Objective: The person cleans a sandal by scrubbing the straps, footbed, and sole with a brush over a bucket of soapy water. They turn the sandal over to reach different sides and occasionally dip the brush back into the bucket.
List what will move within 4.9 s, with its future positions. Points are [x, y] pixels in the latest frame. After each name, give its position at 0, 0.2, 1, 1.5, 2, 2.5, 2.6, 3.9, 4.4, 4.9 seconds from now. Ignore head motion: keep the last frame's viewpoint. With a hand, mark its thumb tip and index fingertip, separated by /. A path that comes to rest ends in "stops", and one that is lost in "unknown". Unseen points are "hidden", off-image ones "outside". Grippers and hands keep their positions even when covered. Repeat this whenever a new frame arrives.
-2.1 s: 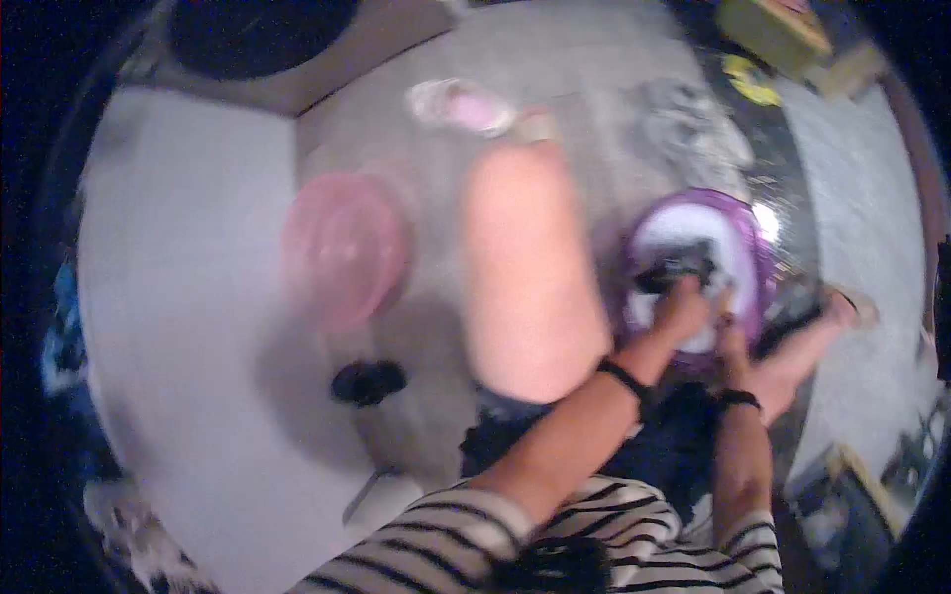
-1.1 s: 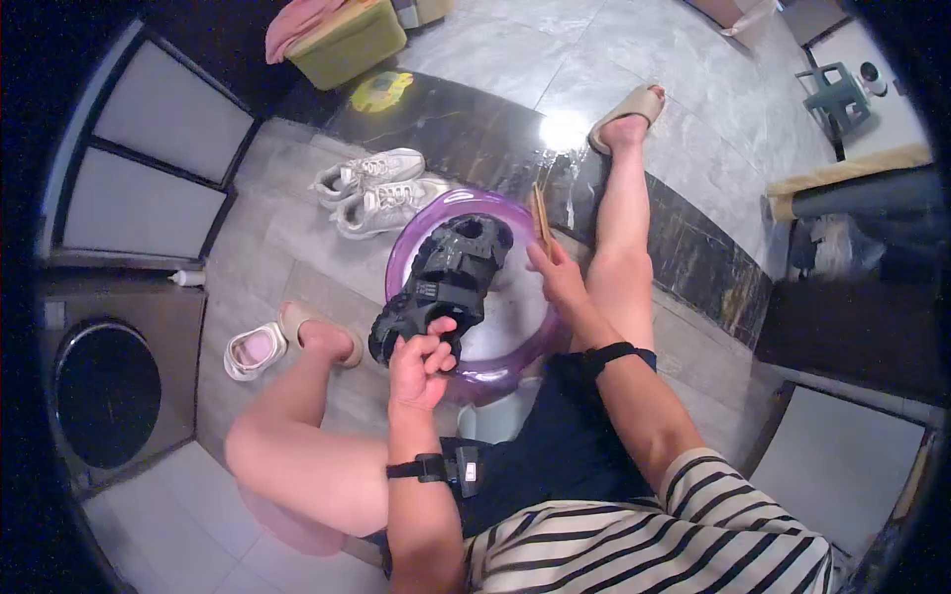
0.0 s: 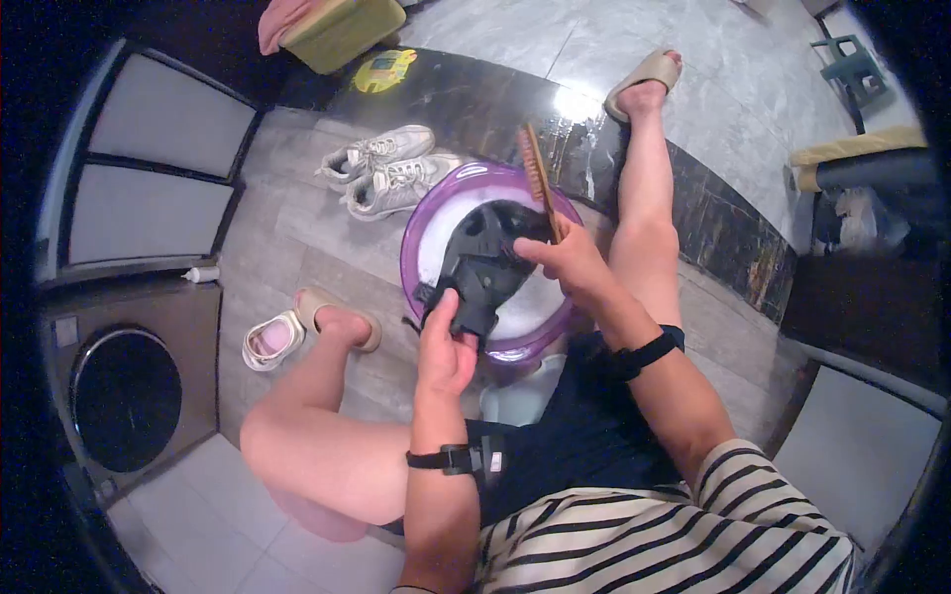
black sandal: [478, 270] [468, 279] [439, 277] [445, 277] [451, 291] [456, 287] [458, 287] [449, 293] [448, 290] [462, 278]
wooden scrub brush: [541, 180] [527, 192] [515, 244] [446, 253] [469, 260] [475, 247] [495, 216] [469, 271] [460, 275] [524, 209]
left hand: [442, 287]/[463, 277] [456, 295]/[464, 277] [428, 286]/[430, 274] [433, 288]/[439, 279] [441, 293]/[447, 283] [442, 292]/[446, 283] [444, 291]/[447, 284] [458, 301]/[459, 308] [458, 306]/[458, 320] [456, 308]/[454, 311]
right hand: [513, 247]/[520, 228] [507, 258]/[513, 243] [527, 259]/[526, 248] [477, 289]/[471, 254] [497, 291]/[487, 260] [499, 284]/[495, 250] [507, 263]/[509, 228] [502, 320]/[483, 284] [493, 316]/[474, 284] [535, 236]/[537, 213]

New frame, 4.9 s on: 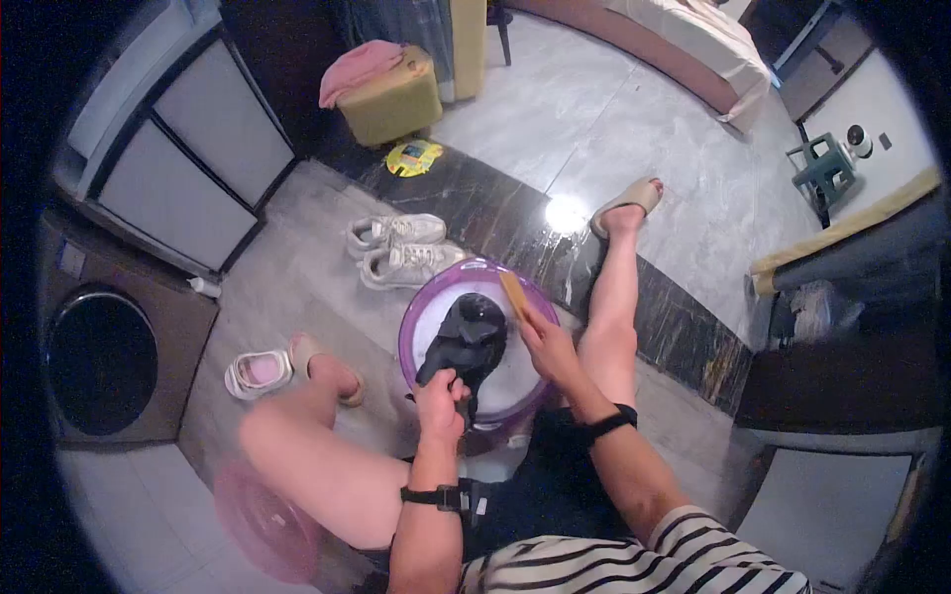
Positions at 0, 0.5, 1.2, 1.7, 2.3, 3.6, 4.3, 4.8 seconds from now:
black sandal: [464, 345] [456, 344] [432, 365] [445, 364] [433, 363] [426, 365] [423, 367] [428, 351]
wooden scrub brush: [517, 300] [501, 309] [492, 353] [489, 320] [488, 349] [461, 315] [457, 302] [451, 328]
left hand: [454, 368]/[453, 369] [440, 354]/[443, 352] [419, 355]/[416, 349] [441, 357]/[434, 354] [421, 352]/[418, 351] [429, 353]/[425, 362] [444, 358]/[440, 370] [429, 346]/[425, 360]
right hand: [523, 322]/[526, 305] [522, 360]/[522, 327] [520, 398]/[512, 366] [515, 363]/[506, 330] [511, 390]/[502, 357] [484, 352]/[482, 322] [473, 331]/[473, 303] [476, 360]/[470, 332]

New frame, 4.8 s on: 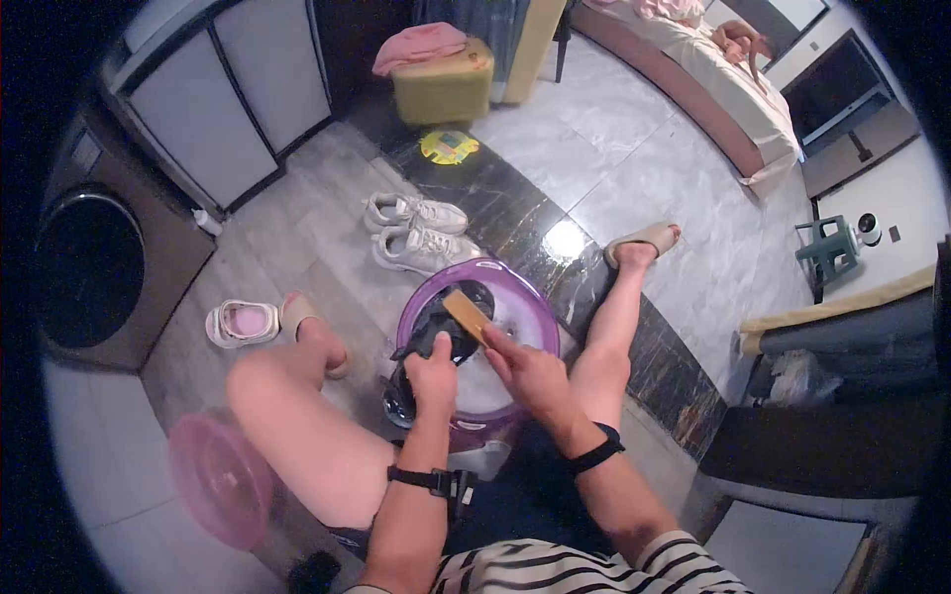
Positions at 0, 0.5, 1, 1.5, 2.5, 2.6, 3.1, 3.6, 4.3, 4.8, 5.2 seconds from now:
black sandal: [437, 337] [460, 331] [493, 331] [493, 322] [515, 341] [524, 305] [523, 314] [503, 295] [463, 310] [406, 295] [424, 301]
wooden scrub brush: [471, 319] [548, 293] [553, 287] [547, 274] [628, 276] [639, 237] [591, 265] [533, 339] [514, 294] [499, 352] [479, 357]
left hand: [440, 333]/[431, 346] [441, 334]/[446, 335] [499, 370]/[487, 353] [489, 367]/[465, 337] [469, 337]/[470, 315] [481, 350]/[479, 320] [491, 378]/[482, 334] [498, 365]/[470, 322] [410, 321]/[463, 310] [417, 331]/[426, 310] [419, 342]/[435, 322]
right hand: [489, 355]/[489, 327] [538, 326]/[557, 300] [528, 323]/[540, 298] [525, 330]/[560, 277] [572, 344]/[604, 287] [589, 285]/[599, 259] [583, 274]/[585, 280] [506, 345]/[515, 320] [508, 359]/[503, 311] [506, 392]/[510, 360] [492, 401]/[484, 373]

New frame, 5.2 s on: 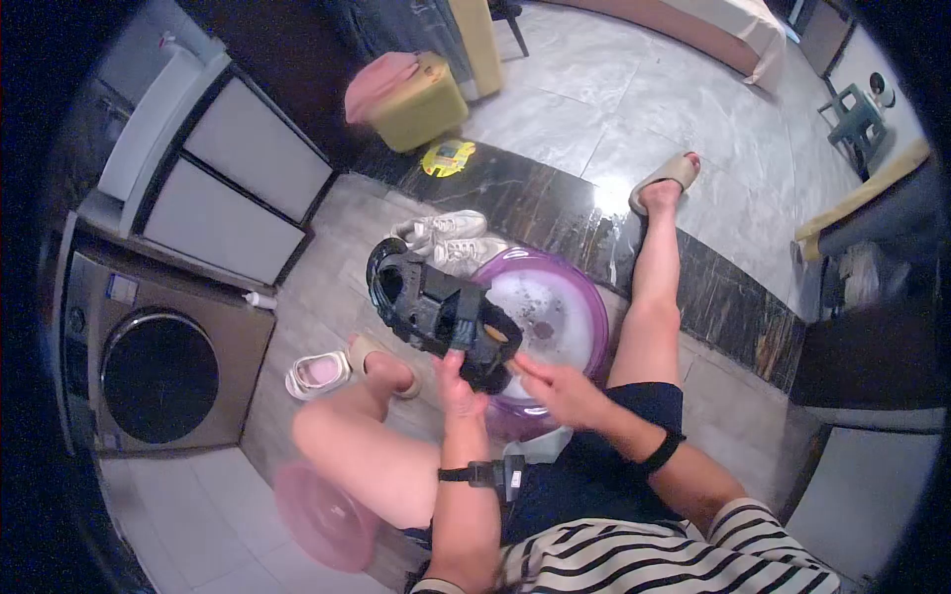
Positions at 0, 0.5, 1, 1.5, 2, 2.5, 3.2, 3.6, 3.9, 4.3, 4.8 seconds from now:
black sandal: [441, 312] [434, 315] [449, 313] [445, 316] [441, 323] [465, 327] [531, 322] [544, 331] [530, 310] [481, 320] [462, 339]
wooden scrub brush: [504, 347] [499, 344] [541, 286] [434, 336] [445, 368] [549, 289] [559, 270] [553, 289] [515, 314] [547, 285] [514, 299]
left hand: [445, 349]/[460, 327] [446, 354]/[455, 330] [480, 360]/[465, 322] [488, 355]/[464, 334] [497, 363]/[476, 345] [481, 357]/[474, 330] [488, 350]/[489, 337] [535, 364]/[543, 360] [481, 337]/[499, 317] [472, 339]/[474, 308] [488, 330]/[487, 322]
right hand: [525, 385]/[515, 361] [526, 384]/[516, 354] [568, 343]/[563, 300] [475, 390]/[465, 357] [479, 407]/[467, 373] [547, 345]/[558, 297] [555, 335]/[574, 272] [542, 344]/[574, 283] [505, 371]/[539, 307] [552, 333]/[568, 286] [538, 341]/[538, 305]

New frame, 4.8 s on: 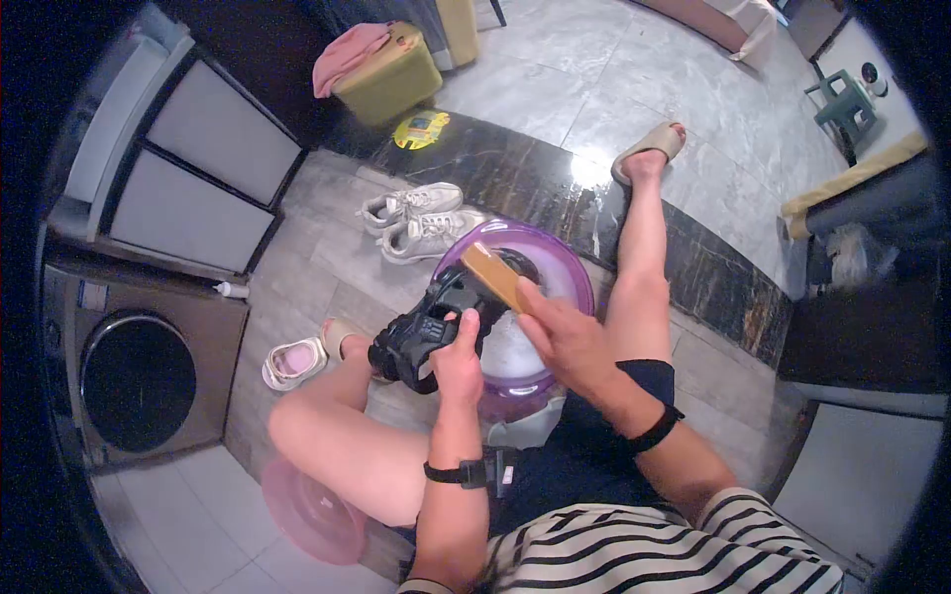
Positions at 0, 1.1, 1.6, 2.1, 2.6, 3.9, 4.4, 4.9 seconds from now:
black sandal: [441, 322] [436, 329] [445, 323] [419, 287] [415, 233] stops
wooden scrub brush: [498, 278] [496, 265] [492, 261] [515, 229] [446, 176] [436, 194] [416, 211] [423, 193]
left hand: [469, 312]/[468, 303] [466, 317]/[466, 307] [463, 320]/[468, 309] [395, 270]/[420, 254] [396, 215]/[418, 203] [390, 223]/[406, 213] stops
right hand: [525, 323]/[524, 283] [518, 304]/[520, 265] [518, 307]/[519, 262] [563, 276]/[558, 218] [494, 218]/[485, 169] [477, 233]/[465, 187] [470, 247]/[453, 207] [475, 231]/[460, 186]

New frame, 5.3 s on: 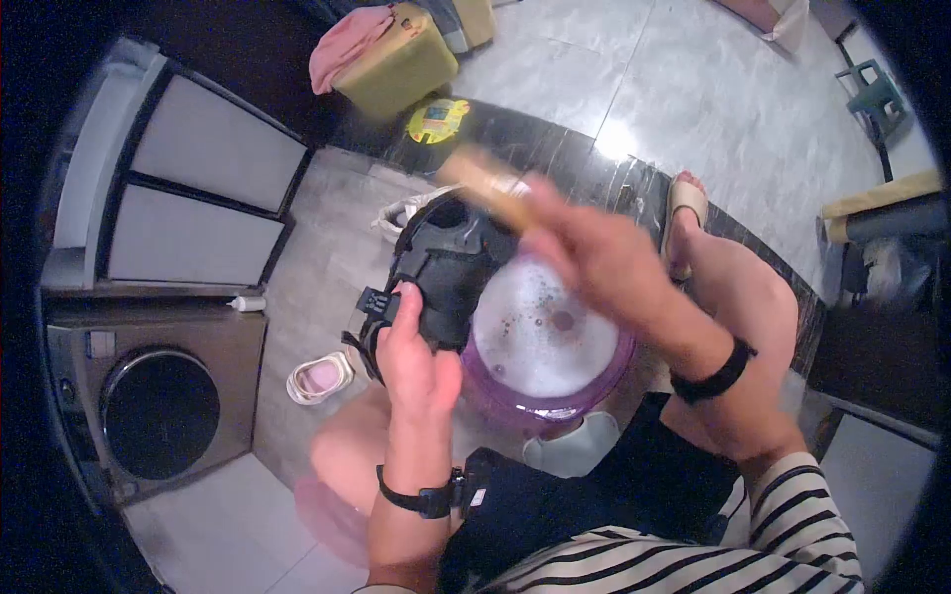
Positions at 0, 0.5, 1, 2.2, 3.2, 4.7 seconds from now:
black sandal: [443, 275] [440, 287] [451, 290] [443, 287] [385, 319] [417, 317]
wooden scrub brush: [492, 187] [464, 234] [451, 280] [492, 198] [452, 248] [453, 278]
left hand: [407, 287]/[422, 270] [416, 288]/[428, 267] [418, 292]/[430, 272] [420, 294]/[428, 275] [435, 303]/[436, 282] [480, 312]/[477, 291]
right hand: [538, 250]/[533, 192] [530, 277]/[514, 220] [523, 324]/[500, 272] [534, 252]/[526, 188] [512, 299]/[504, 240] [526, 296]/[513, 237]

